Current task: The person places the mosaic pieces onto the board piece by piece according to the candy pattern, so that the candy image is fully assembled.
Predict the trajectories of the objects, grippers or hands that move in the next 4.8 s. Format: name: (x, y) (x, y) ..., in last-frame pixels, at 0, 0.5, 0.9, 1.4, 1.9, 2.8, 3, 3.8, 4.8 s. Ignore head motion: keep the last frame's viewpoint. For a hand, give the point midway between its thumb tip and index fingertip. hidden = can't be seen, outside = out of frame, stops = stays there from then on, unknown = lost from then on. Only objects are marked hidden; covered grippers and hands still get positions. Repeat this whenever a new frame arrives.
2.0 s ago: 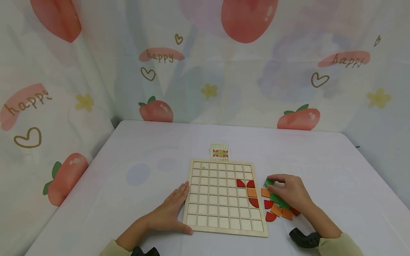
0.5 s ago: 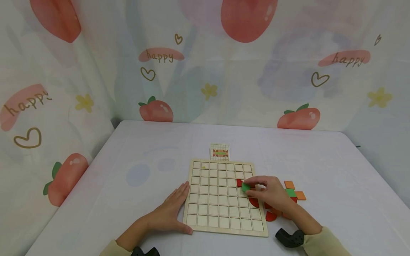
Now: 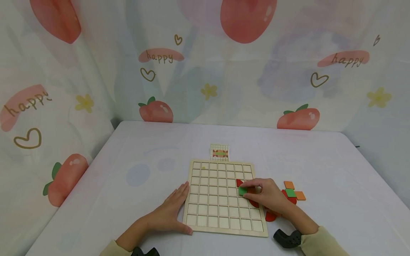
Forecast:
red quarter-circle tile: (268, 204) (268, 204) (268, 204) (268, 204) (268, 204) (268, 204) (268, 204) (267, 203) (257, 201)
right hand: (248, 191) (247, 191) (247, 191) (250, 190) (261, 188) (271, 200) (272, 201) (270, 200) (261, 198)

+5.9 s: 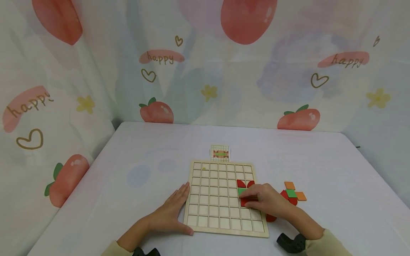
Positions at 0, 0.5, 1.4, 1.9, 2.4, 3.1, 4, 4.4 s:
right hand: (248, 201) (247, 202) (248, 201) (261, 195) (276, 189) (299, 185) (296, 184) (295, 184)

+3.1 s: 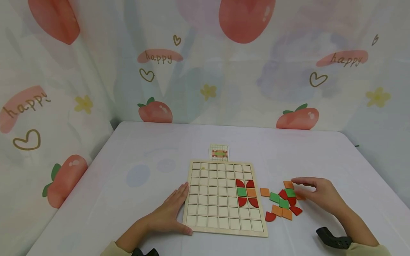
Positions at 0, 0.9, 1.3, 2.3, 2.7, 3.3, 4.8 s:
orange square tile: (288, 185) (288, 185) (288, 185) (283, 180) (273, 178) (260, 177) (233, 182)
right hand: (298, 184) (295, 184) (294, 183) (290, 179) (281, 178) (267, 177) (240, 181)

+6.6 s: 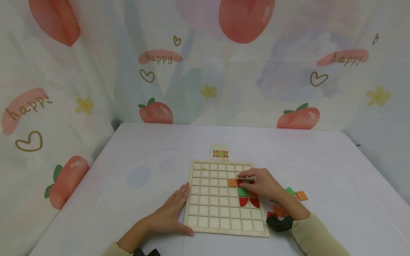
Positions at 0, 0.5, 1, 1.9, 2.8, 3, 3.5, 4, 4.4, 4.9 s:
green square tile: hidden hidden hidden (275, 197) (274, 195) (272, 193) (264, 191) (256, 190) (252, 187) (245, 188)
right hand: (245, 180) (258, 183) (270, 188) (279, 196) (278, 194) (276, 193) (269, 190) (262, 190) (257, 187) (250, 187)

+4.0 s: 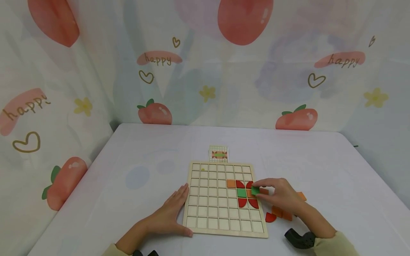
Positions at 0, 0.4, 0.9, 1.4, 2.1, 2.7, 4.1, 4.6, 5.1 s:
green square tile: (255, 191) (250, 188) (243, 188) (236, 190) (232, 192) stops
right hand: (260, 190) (256, 188) (249, 188) (242, 189) (238, 191) (237, 192) (248, 190) (265, 188) (281, 188)

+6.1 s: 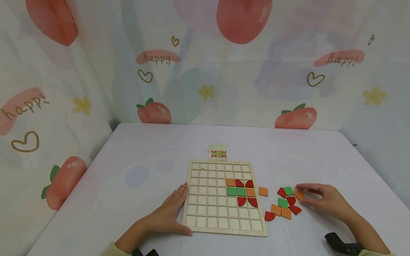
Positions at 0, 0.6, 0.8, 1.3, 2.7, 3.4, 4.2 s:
orange square tile: (299, 195) (299, 195) (299, 195) (299, 191) (263, 188) (249, 192) (236, 199)
right hand: (302, 192) (303, 193) (303, 193) (304, 190) (270, 188) (255, 192) (243, 198)

